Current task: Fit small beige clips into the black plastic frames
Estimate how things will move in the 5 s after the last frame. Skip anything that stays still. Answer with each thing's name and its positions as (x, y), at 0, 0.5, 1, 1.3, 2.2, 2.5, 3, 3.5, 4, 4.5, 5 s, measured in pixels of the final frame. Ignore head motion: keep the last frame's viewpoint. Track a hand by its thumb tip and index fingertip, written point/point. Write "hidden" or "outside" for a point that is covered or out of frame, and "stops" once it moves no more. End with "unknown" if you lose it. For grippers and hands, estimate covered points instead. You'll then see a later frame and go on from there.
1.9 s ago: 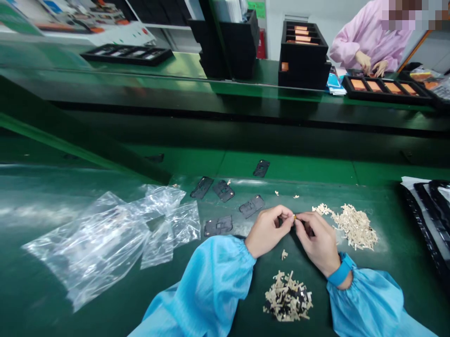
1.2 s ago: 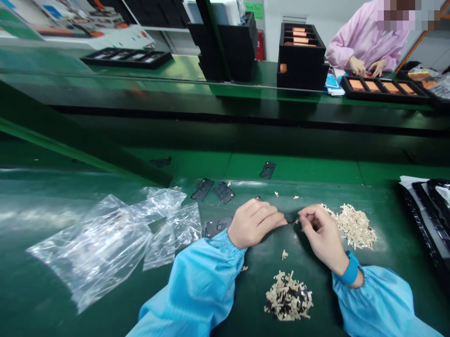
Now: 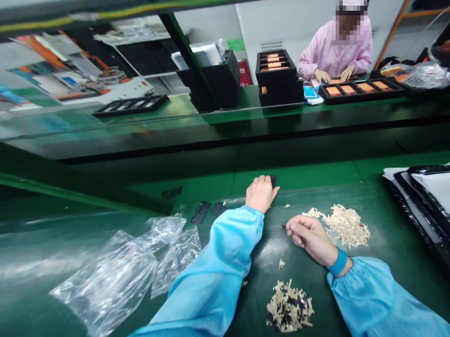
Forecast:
black plastic frame: (273, 182) (268, 199) (253, 222) (246, 221) (245, 221) (246, 221) (249, 220) (254, 220) (267, 224) (265, 217) (260, 220)
small beige and black clip: (283, 227) (281, 220) (273, 231) (273, 233) (271, 235) (272, 235) (272, 233) (273, 232) (282, 235) (291, 222) (288, 225)
left hand: (276, 188)/(270, 183) (268, 194)/(267, 196) (268, 212)/(264, 215) (267, 212)/(264, 215) (267, 213)/(264, 215) (267, 213)/(265, 215) (266, 213)/(264, 215) (265, 211)/(261, 215) (273, 218)/(269, 220) (275, 216)/(270, 205) (276, 219)/(267, 214)
right hand: (289, 224)/(287, 229) (290, 224)/(283, 223) (283, 234)/(277, 232) (282, 234)/(276, 235) (281, 235)/(274, 234) (282, 234)/(276, 234) (281, 234)/(275, 235) (283, 231)/(274, 235) (281, 234)/(285, 240) (295, 216)/(296, 219) (293, 224)/(292, 221)

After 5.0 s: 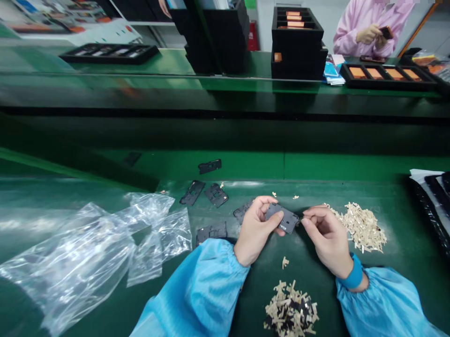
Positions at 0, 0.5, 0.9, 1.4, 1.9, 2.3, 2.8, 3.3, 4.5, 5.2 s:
black plastic frame: (282, 218) (280, 219) (278, 219) (280, 219) (283, 219) (289, 215) (291, 217) (292, 222) stops
left hand: (287, 212)/(275, 205) (286, 212)/(275, 204) (285, 212)/(274, 203) (284, 214)/(273, 205) (286, 214)/(275, 206) (285, 211)/(275, 205) (288, 214)/(277, 214) (291, 222)/(277, 220) (292, 220)/(280, 216) (293, 220)/(282, 213)
right hand: (305, 220)/(304, 216) (305, 219)/(303, 225) (304, 222)/(301, 228) (304, 223)/(301, 228) (305, 224)/(302, 231) (303, 228)/(301, 231) (305, 232)/(300, 224) (306, 229)/(306, 226) (303, 221)/(303, 222) (303, 225)/(302, 222)

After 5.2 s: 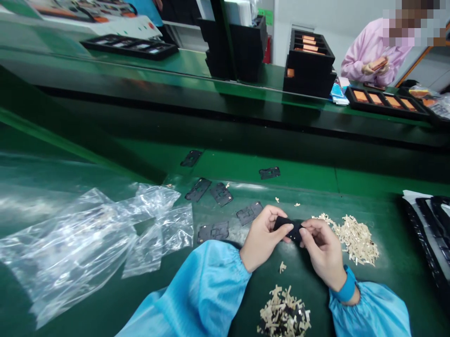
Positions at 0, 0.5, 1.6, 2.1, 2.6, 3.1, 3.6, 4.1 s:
black plastic frame: (290, 229) (290, 228) (289, 229) (336, 163) stops
small beige and black clip: (283, 267) (283, 267) (283, 267) (283, 267) (281, 270) (293, 232) (290, 233) (290, 237)
left hand: (295, 226)/(284, 219) (294, 226)/(280, 222) (295, 226)/(285, 219) (277, 215)/(280, 212) (278, 215)/(283, 216) (291, 235)/(290, 234) (288, 234)/(287, 239) (288, 237)/(286, 240)
right hand: (303, 232)/(302, 229) (303, 235)/(305, 229) (304, 225)/(302, 228) (313, 227)/(310, 219) (285, 270)/(282, 280) (296, 229)/(296, 232) (295, 233)/(295, 234) (290, 238)/(294, 243)

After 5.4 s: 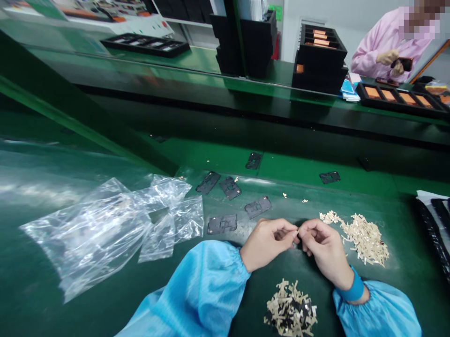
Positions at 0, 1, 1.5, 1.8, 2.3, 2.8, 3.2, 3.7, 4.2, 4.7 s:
black plastic frame: (254, 161) (254, 161) (254, 161) (254, 161) (254, 161) (254, 161) (254, 161) (293, 166) (291, 175) (293, 219)
small beige and black clip: (298, 231) (300, 228) (301, 227) (297, 229) (301, 229) (298, 255) (300, 255) (304, 235) (304, 228) (300, 240)
left hand: (295, 235)/(299, 237) (291, 225)/(298, 224) (293, 229)/(294, 234) (294, 230)/(295, 234) (294, 228)/(292, 228) (297, 257)/(290, 241) (297, 256)/(292, 241) (294, 177)/(288, 168) (288, 176)/(288, 176) (298, 216)/(283, 221)
right hand: (299, 231)/(300, 237) (304, 228)/(305, 233) (306, 229)/(307, 231) (301, 237)/(296, 233) (318, 219)/(315, 228) (300, 251)/(302, 258) (303, 255)/(304, 257) (302, 232)/(305, 236) (303, 230)/(307, 234) (301, 237)/(304, 240)

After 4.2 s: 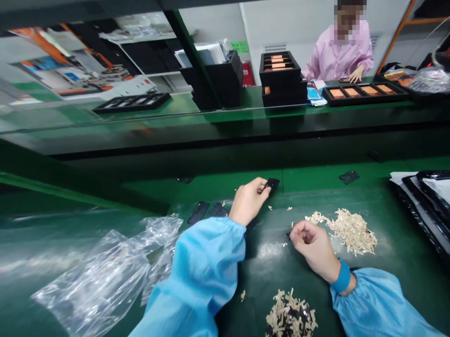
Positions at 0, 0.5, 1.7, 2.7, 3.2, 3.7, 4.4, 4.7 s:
black plastic frame: (271, 187) (265, 229) (258, 228) (257, 229) (258, 229) (257, 229) (260, 225) (261, 225)
small beige and black clip: (289, 235) (290, 247) (285, 245) (287, 246) (287, 246) (284, 246) (287, 236) (285, 236)
left hand: (269, 189)/(269, 189) (281, 225)/(270, 232) (278, 230)/(267, 237) (278, 228)/(268, 236) (278, 227)/(267, 235) (278, 226)/(265, 235) (274, 224)/(267, 233) (275, 223)/(268, 233)
right hand: (287, 237)/(294, 240) (290, 244)/(294, 246) (290, 244)/(292, 250) (290, 243)/(292, 245) (290, 243)/(291, 245) (284, 241)/(289, 245) (288, 232)/(294, 240) (285, 232)/(293, 241)

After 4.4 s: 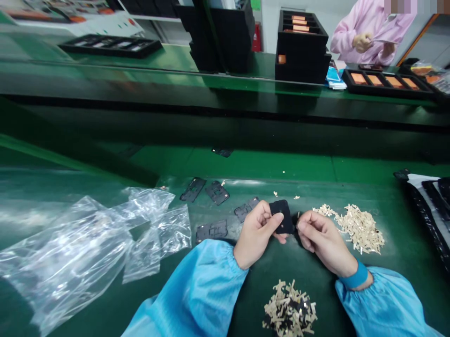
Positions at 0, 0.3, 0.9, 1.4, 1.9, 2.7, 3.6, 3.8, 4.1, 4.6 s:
small beige and black clip: (296, 227) (295, 228) (295, 231) (294, 233) (304, 221) (301, 221) (300, 222) (300, 223) (301, 222) (298, 231)
left hand: (285, 214)/(272, 221) (286, 213)/(273, 221) (286, 215)/(275, 222) (285, 218)/(274, 223) (288, 217)/(284, 205) (287, 218)/(278, 217) (286, 216)/(277, 215) stops
right hand: (299, 223)/(302, 232) (297, 224)/(300, 233) (297, 226)/(301, 235) (295, 231)/(302, 239) (307, 213)/(310, 220) (306, 220)/(306, 225) (306, 225)/(303, 230) (306, 225)/(303, 229) (307, 224)/(303, 229) (302, 233)/(300, 230)

